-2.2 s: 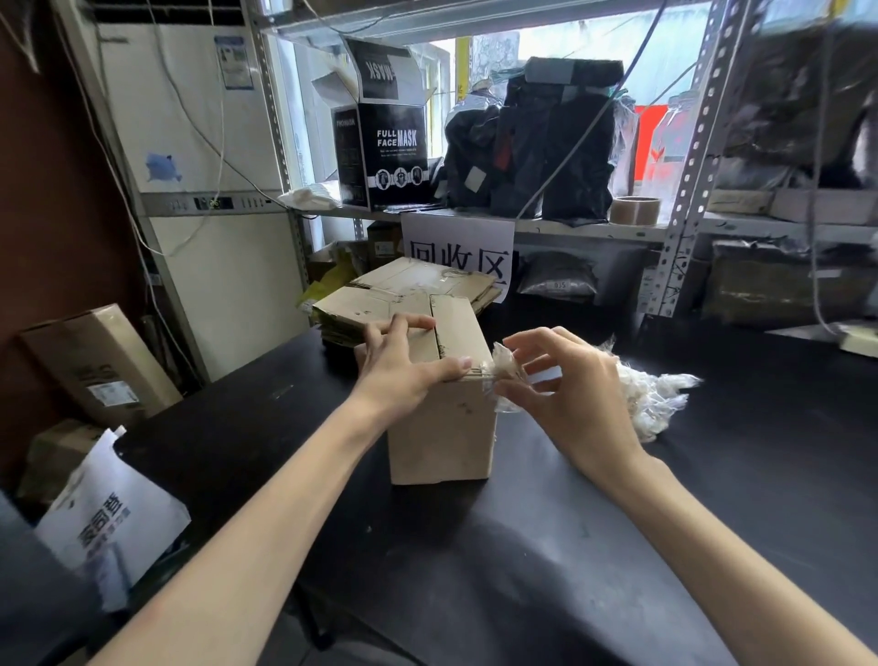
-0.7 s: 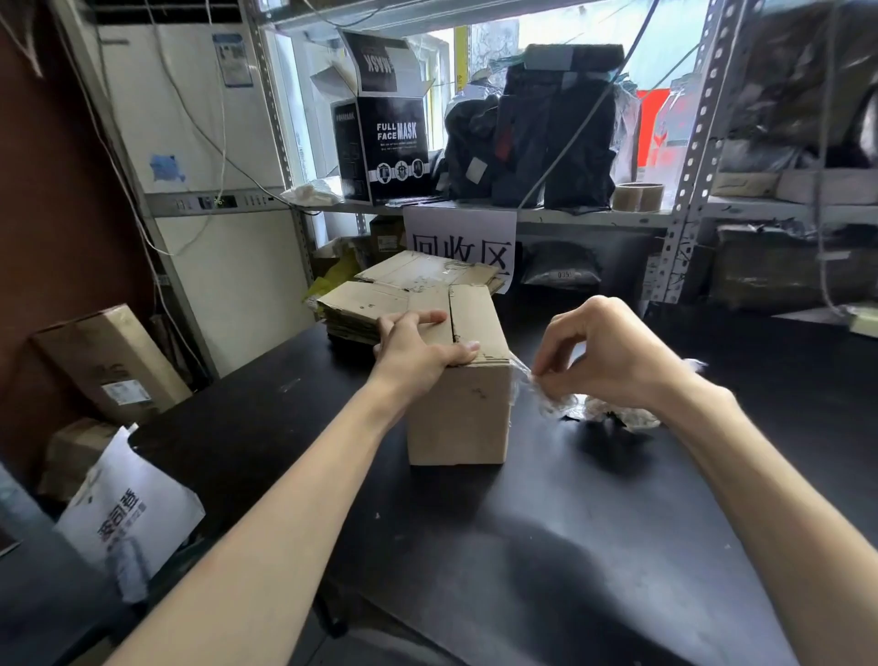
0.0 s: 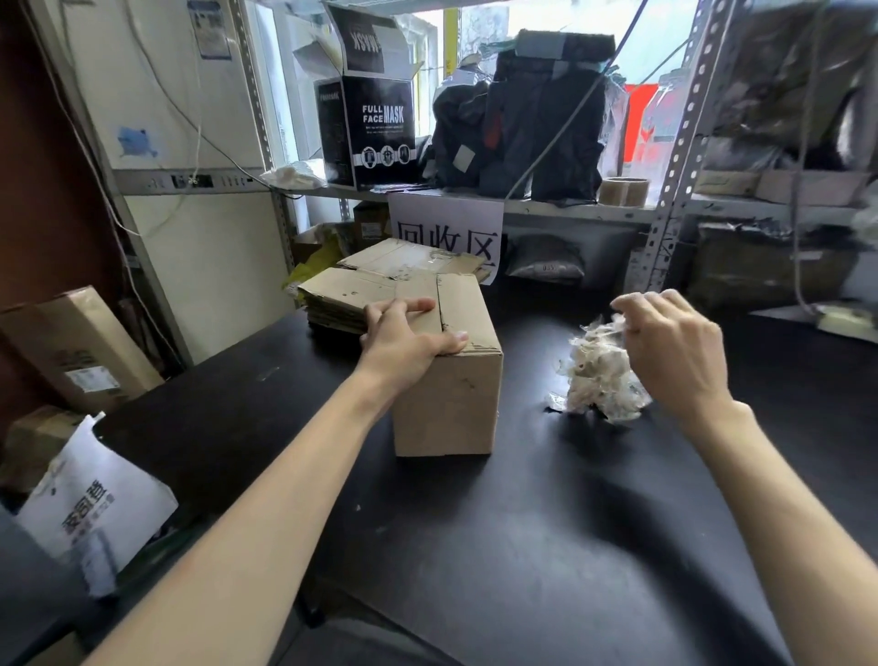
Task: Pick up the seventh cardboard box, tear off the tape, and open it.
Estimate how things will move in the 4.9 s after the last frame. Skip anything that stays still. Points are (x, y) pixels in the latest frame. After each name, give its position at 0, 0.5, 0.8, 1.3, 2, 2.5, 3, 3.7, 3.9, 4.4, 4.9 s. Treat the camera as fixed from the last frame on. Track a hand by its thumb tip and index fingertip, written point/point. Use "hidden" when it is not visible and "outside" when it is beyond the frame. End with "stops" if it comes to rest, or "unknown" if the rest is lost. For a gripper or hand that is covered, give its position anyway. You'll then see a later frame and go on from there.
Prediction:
small brown cardboard box: (447, 371) (448, 370) (444, 372) (437, 366) (436, 333) (464, 357) (465, 340) (509, 321) (508, 329) (479, 300) (494, 293)
crumpled strip of clear tape: (612, 328) (590, 332) hidden hidden hidden hidden hidden hidden hidden hidden hidden
left hand: (465, 330)/(433, 300) (467, 331)/(434, 300) (465, 325)/(418, 295) (431, 355)/(392, 303) (390, 409)/(387, 290) (413, 333)/(390, 312) (438, 321)/(368, 286) (393, 369)/(396, 263) (362, 345)/(397, 283) (309, 263)/(342, 290) (373, 327)/(375, 259)
right hand: (643, 335)/(628, 320) (628, 315)/(614, 318) (473, 344)/(476, 317) (467, 345)/(495, 318) (489, 414)/(529, 307) (552, 344)/(541, 265) (516, 346)/(603, 295) (642, 403)/(608, 296) (640, 367)/(620, 271) (648, 314)/(630, 294) (590, 273)/(614, 248)

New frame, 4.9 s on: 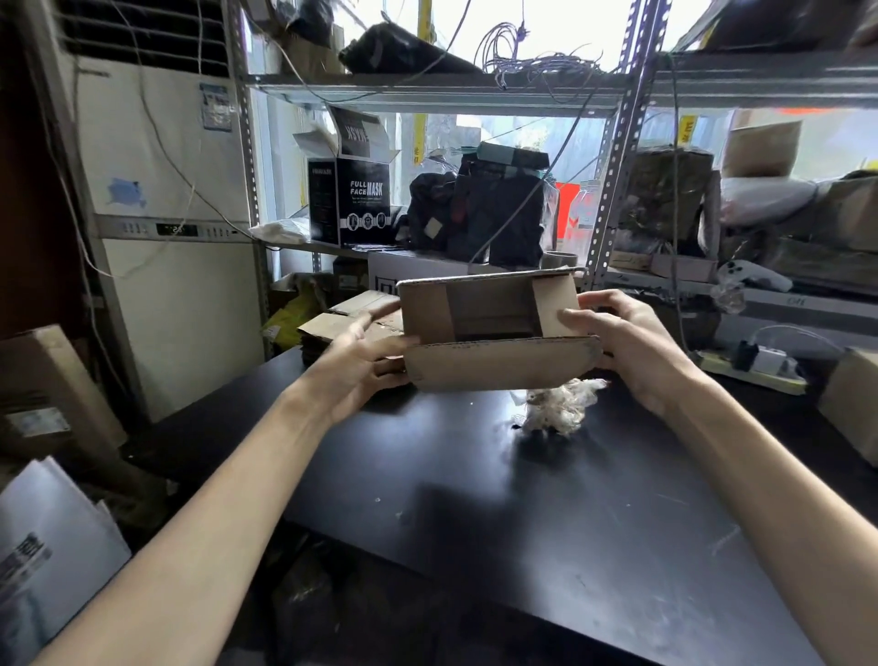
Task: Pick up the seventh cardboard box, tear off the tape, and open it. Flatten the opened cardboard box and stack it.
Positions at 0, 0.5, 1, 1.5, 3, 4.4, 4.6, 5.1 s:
small brown cardboard box: (497, 330) (497, 321) (484, 331) (481, 317) (449, 355) (377, 330) (378, 324) (372, 318)
left hand: (425, 349)/(414, 306) (457, 361)/(434, 285) (462, 351)/(406, 273) (432, 341)/(404, 268) (409, 335)/(370, 360) (331, 325)/(349, 311) (369, 330)/(372, 329) (417, 340)/(419, 335)
right hand: (554, 319)/(566, 305) (527, 335)/(583, 297) (556, 326)/(565, 309) (558, 299)/(546, 275) (520, 369)/(525, 352) (395, 330)/(410, 320) (389, 328)/(400, 336) (415, 352)/(422, 332)

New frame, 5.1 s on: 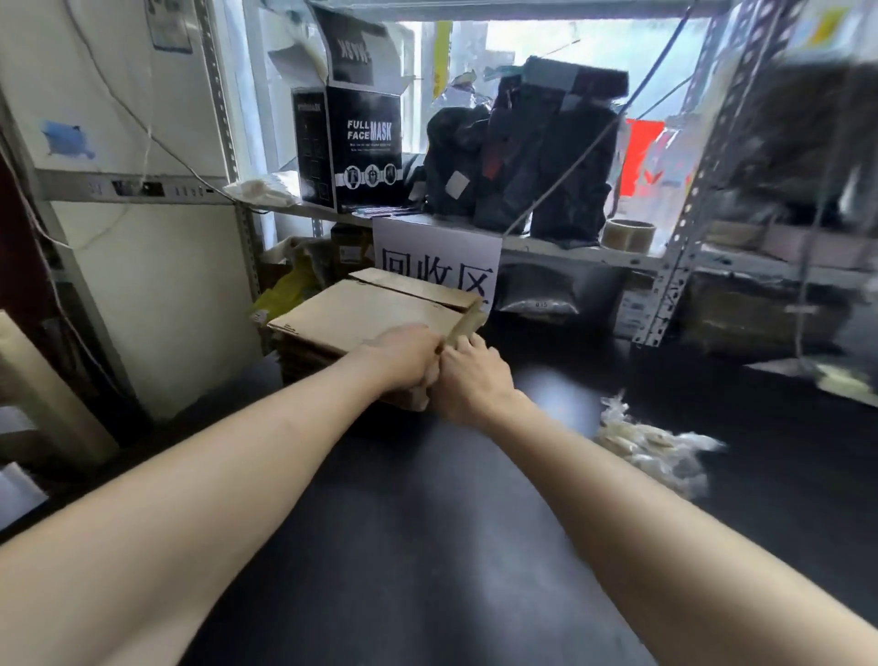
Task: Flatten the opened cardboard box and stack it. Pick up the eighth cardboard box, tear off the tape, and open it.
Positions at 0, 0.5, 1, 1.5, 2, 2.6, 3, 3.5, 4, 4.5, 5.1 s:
taped brown cardboard box: outside outside outside outside outside outside (746, 537) (516, 485) (490, 449) (532, 447) (509, 434)
strip of clear packing tape: hidden hidden hidden hidden hidden (574, 535) (574, 535) (574, 535) (574, 535) (607, 518) (579, 476)
left hand: (434, 365)/(437, 353) (821, 454)/(820, 413) outside outside outside outside/(830, 298) (776, 527)/(601, 296) (558, 551)/(480, 305) (531, 527)/(487, 328) (569, 532)/(555, 345) (534, 507)/(517, 322)
right hand: (430, 385)/(442, 351) outside outside outside outside outside outside (582, 496)/(595, 389) (535, 501)/(545, 419) (561, 507)/(585, 487) (553, 495)/(588, 457)

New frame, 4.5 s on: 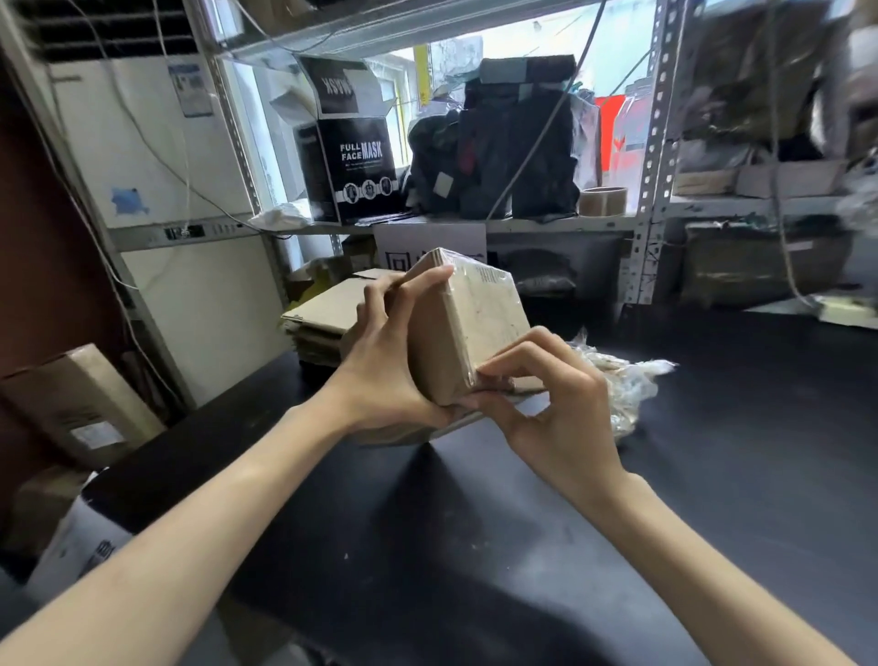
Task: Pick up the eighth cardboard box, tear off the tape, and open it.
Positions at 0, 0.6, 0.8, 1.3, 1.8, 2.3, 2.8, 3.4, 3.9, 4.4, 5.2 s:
strip of clear packing tape: (491, 386) (478, 365) (472, 368) (482, 362) (483, 348) (503, 353) (526, 344) (511, 340) (520, 353) (514, 371) (525, 380)
left hand: (474, 409)/(451, 267) (451, 397)/(424, 256) (447, 397)/(418, 253) (439, 399)/(427, 253) (442, 387)/(436, 251) (452, 385)/(452, 251) (504, 380)/(486, 253) (495, 374)/(463, 251) (506, 373)/(479, 251) (473, 390)/(439, 256) (471, 402)/(444, 260)
right hand: (463, 388)/(484, 373) (459, 381)/(483, 348) (442, 397)/(464, 296) (493, 360)/(498, 361) (493, 368)/(512, 269) (544, 369)/(528, 362) (494, 347)/(518, 333) (546, 308)/(546, 290) (531, 351)/(524, 351) (573, 272)/(562, 283) (556, 353)/(544, 353)

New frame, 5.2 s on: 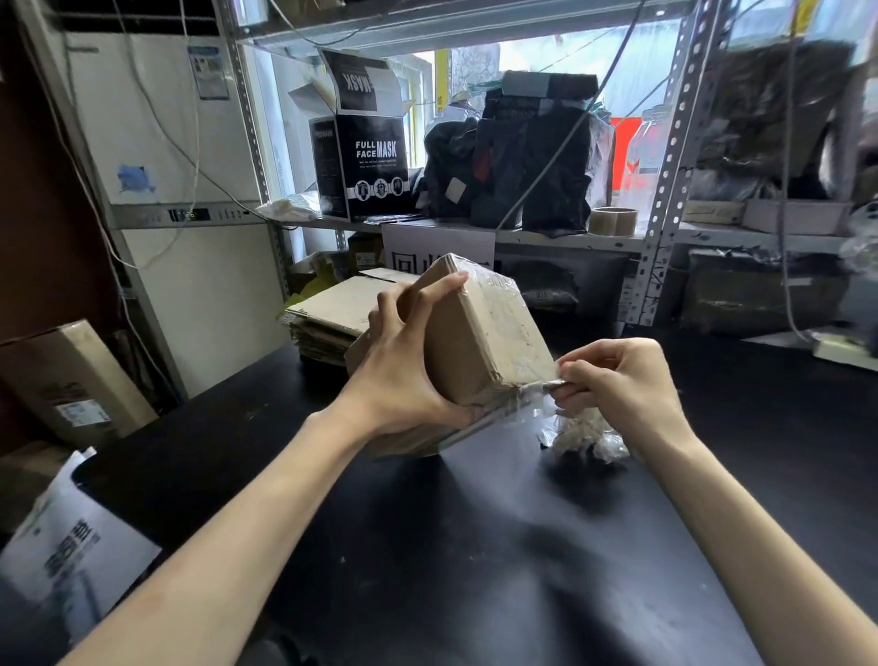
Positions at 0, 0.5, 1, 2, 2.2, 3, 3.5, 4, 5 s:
taped brown cardboard box: (453, 356) (450, 356) (448, 357) (441, 357) (440, 357) (465, 357) (465, 356) (463, 357) (436, 361)
strip of clear packing tape: (535, 397) (528, 397) (526, 394) (529, 372) (535, 371) (536, 408) (532, 418) (527, 395) (525, 372)
left hand: (481, 415)/(466, 272) (481, 419)/(459, 269) (476, 421)/(452, 270) (478, 390)/(434, 260) (478, 391)/(433, 260) (520, 369)/(473, 248) (505, 366)/(465, 241) (503, 368)/(467, 242) (464, 398)/(400, 243)
right hand: (565, 371)/(555, 371) (549, 367)/(547, 366) (541, 363)/(540, 367) (571, 360)/(563, 351) (606, 328)/(583, 326) (543, 340)/(558, 331) (504, 354)/(534, 351) (503, 378)/(531, 374) (538, 354)/(542, 350)

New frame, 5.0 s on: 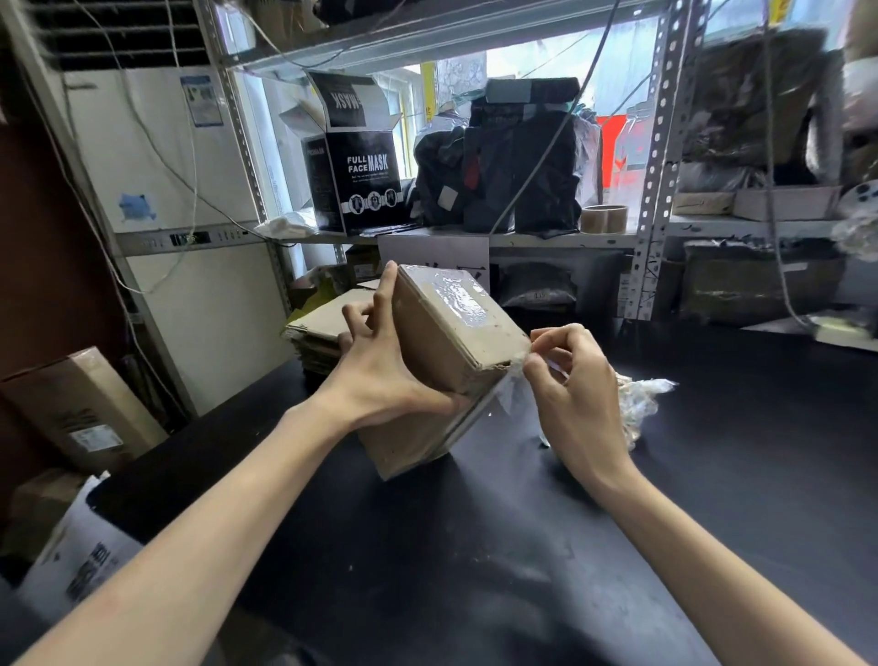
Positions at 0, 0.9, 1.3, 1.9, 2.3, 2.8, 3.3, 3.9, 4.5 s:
taped brown cardboard box: (429, 368) (410, 393) (407, 398) (418, 399) (439, 403) (440, 398) (438, 400) (434, 388) (447, 400)
strip of clear packing tape: (517, 373) (492, 380) (478, 391) (471, 384) (506, 379) (489, 360) (481, 415) (470, 381) (486, 415)
left hand: (459, 403)/(388, 256) (456, 336)/(351, 285) (449, 404)/(355, 297) (455, 386)/(369, 296) (476, 402)/(409, 293) (462, 380)/(384, 300) (449, 386)/(385, 306) (448, 373)/(378, 304) (462, 392)/(394, 306)
right hand: (529, 355)/(531, 351) (514, 375)/(502, 365) (483, 419)/(470, 364) (491, 384)/(484, 370) (504, 379)/(521, 343) (483, 373)/(500, 349) (479, 406)/(486, 408) (478, 401)/(475, 363) (481, 401)/(509, 364)

